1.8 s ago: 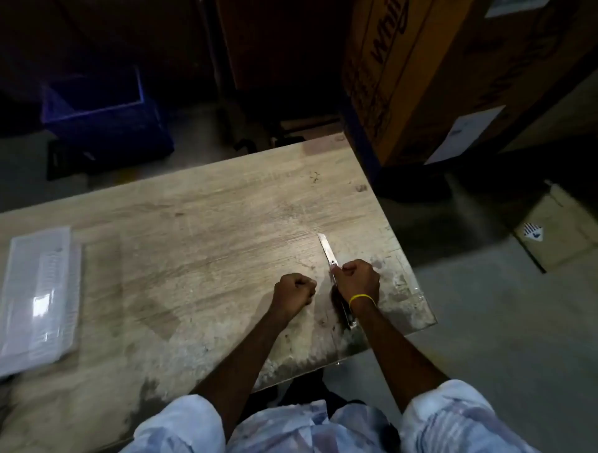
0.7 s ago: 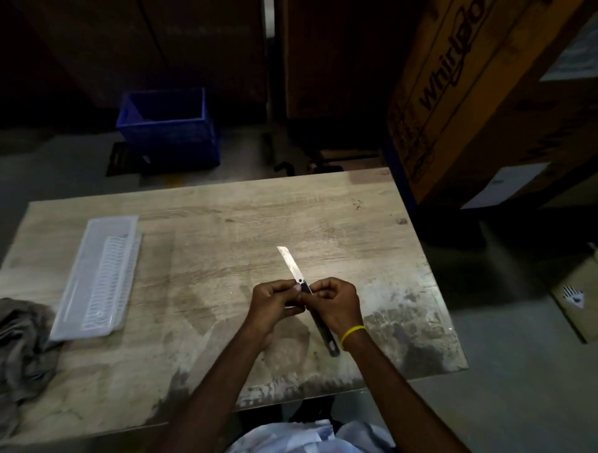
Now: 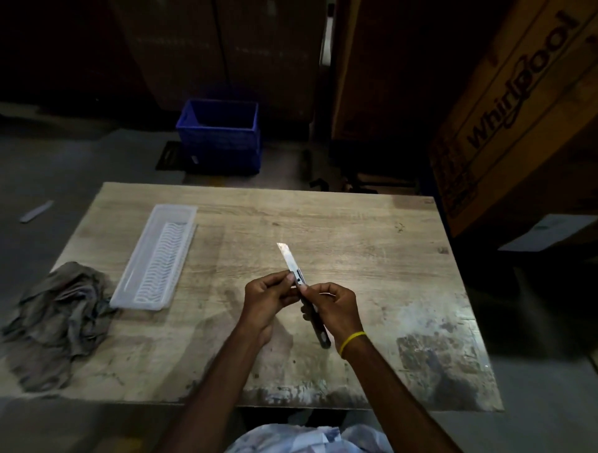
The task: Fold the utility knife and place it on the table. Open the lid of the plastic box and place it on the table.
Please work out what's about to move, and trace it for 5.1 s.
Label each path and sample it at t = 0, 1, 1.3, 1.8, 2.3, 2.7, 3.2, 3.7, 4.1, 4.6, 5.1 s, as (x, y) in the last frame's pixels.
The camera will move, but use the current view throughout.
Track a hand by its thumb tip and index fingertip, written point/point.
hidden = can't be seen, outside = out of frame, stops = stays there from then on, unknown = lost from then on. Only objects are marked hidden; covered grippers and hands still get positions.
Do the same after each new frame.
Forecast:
silver utility knife: (306, 295) (276, 313) (283, 309) (308, 319) (314, 319) (319, 310) (317, 327) (313, 330) (315, 323) (305, 324) (310, 322)
left hand: (294, 279)/(297, 276) (270, 277)/(271, 266) (263, 281)/(263, 272) (278, 320)/(277, 307) (276, 302)/(278, 305) (272, 290)/(283, 300) (284, 339)/(282, 323) (287, 346)/(285, 336) (286, 341)/(286, 331) (212, 300)/(206, 289) (178, 281)/(134, 280)
right hand: (302, 287)/(306, 297) (299, 318)/(297, 309) (309, 310)/(314, 306) (330, 317)/(341, 308) (329, 329)/(325, 316) (332, 320)/(328, 320) (334, 333)/(333, 327) (327, 339)/(342, 331) (326, 337)/(345, 334) (339, 345)/(341, 335) (313, 367)/(322, 338)

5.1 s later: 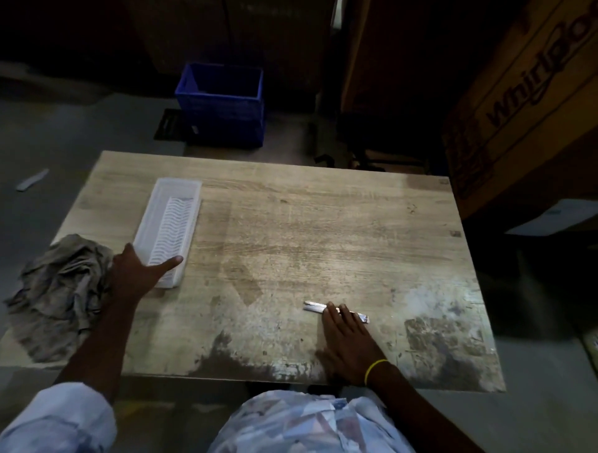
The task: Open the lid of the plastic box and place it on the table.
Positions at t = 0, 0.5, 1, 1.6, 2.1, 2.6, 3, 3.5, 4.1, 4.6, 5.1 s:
silver utility knife: (336, 312) (370, 304) (393, 329) stops
clear plastic box with wavy insert: (168, 234) (278, 276) (305, 287) (291, 268) (292, 270) (289, 268) (296, 275) (297, 270) (312, 300) (301, 293) (300, 288)
clear plastic lid: (167, 231) (278, 274) (306, 285) (298, 265) (300, 266) (296, 265) (298, 268) (308, 262) (332, 296) (320, 288) (319, 278)
left hand: (184, 258)/(139, 255) (275, 317)/(257, 300) (287, 291)/(293, 307) (286, 258)/(314, 272) (289, 258)/(316, 273) (282, 255)/(312, 268) (284, 250)/(318, 271) (284, 257)/(307, 270) (332, 320)/(308, 287) (315, 300)/(306, 290) (289, 276)/(314, 289)
right hand: (321, 345)/(330, 317) (342, 321)/(354, 293) (329, 320)/(330, 314) (289, 316)/(301, 278) (299, 305)/(304, 278) (289, 316)/(297, 278) (312, 314)/(312, 285) (321, 310)/(324, 292) (333, 212)/(339, 238) (301, 241)/(312, 236) (297, 301)/(328, 267)

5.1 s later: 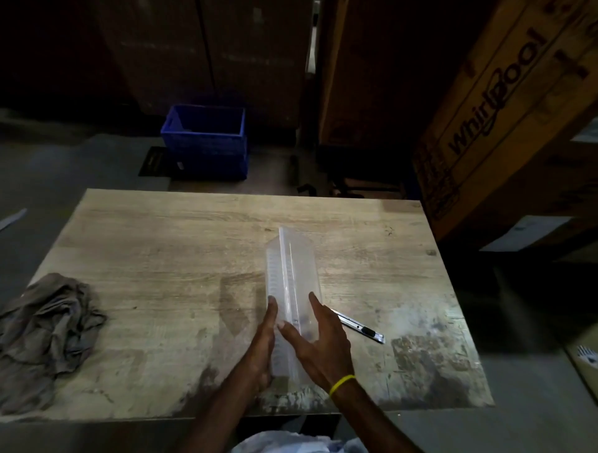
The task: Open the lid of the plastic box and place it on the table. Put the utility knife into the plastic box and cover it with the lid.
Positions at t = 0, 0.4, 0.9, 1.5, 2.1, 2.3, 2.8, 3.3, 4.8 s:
silver utility knife: (357, 326) (357, 326) (357, 326) (357, 326) (357, 326) (357, 326) (361, 325) (359, 331) (286, 304)
clear plastic box with wavy insert: (286, 312) (281, 307) (285, 311) (285, 321) (282, 321) (279, 317) (270, 319) (270, 319) (286, 302)
clear plastic lid: (303, 301) (309, 296) (350, 305) (418, 338) (408, 332) stops
left hand: (275, 301)/(300, 313) (262, 298)/(293, 312) (278, 320)/(293, 327) (271, 322)/(285, 324) (268, 320)/(278, 319) (269, 321)/(271, 318) (254, 325)/(273, 326) (260, 322)/(266, 320) (271, 314)/(289, 314)
right hand: (283, 325)/(312, 290) (301, 306)/(308, 286) (360, 307)/(338, 297) (427, 358)/(414, 329) (417, 358)/(427, 348) (391, 345)/(396, 332) (353, 340)/(360, 339) (352, 342)/(361, 338) (293, 323)/(289, 314)

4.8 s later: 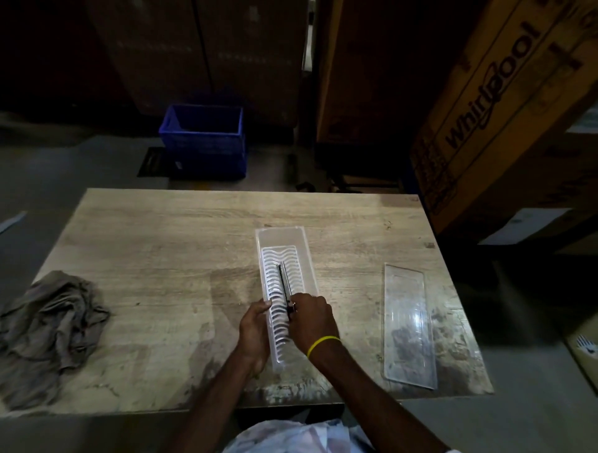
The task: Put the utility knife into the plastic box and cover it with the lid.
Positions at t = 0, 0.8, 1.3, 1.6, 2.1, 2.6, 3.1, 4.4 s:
clear plastic box with wavy insert: (288, 294) (293, 297) (298, 293) (303, 290) (299, 280) (293, 269) (299, 267) (297, 259)
clear plastic lid: (408, 324) (408, 324) (409, 323) (406, 294) (323, 249) (296, 266) (302, 264) (299, 257)
left hand: (273, 306)/(290, 306) (276, 299)/(286, 297) (278, 296)/(299, 295) (286, 291)/(303, 291) (286, 278)/(301, 281) (276, 272)/(295, 270) (281, 263)/(308, 271) (291, 264)/(309, 267)
right hand: (294, 315)/(291, 307) (381, 314)/(400, 300) (383, 370)/(434, 381) (412, 341)/(419, 329) (343, 286)/(324, 254) (307, 306)/(287, 282) (297, 314)/(288, 284) (318, 295)/(310, 299)

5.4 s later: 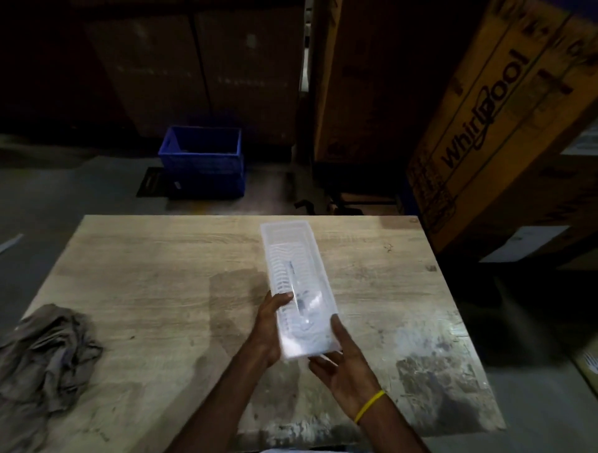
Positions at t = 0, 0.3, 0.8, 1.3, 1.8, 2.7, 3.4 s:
clear plastic box with wavy insert: (299, 291) (295, 340) (300, 355) (296, 370) (290, 348) (302, 300) (284, 275)
clear plastic lid: (300, 289) (296, 337) (299, 354) (296, 371) (290, 346) (302, 295) (284, 272)
left hand: (298, 299)/(301, 296) (284, 338)/(295, 342) (288, 359)/(305, 343) (281, 364)/(291, 357) (284, 340)/(294, 352) (251, 301)/(238, 288) (244, 281)/(239, 271)
right hand: (323, 323)/(311, 329) (368, 274)/(347, 291) (358, 274)/(340, 299) (326, 274)/(332, 301) (353, 273)/(353, 282) (366, 307)/(352, 308) (332, 284)/(329, 278)

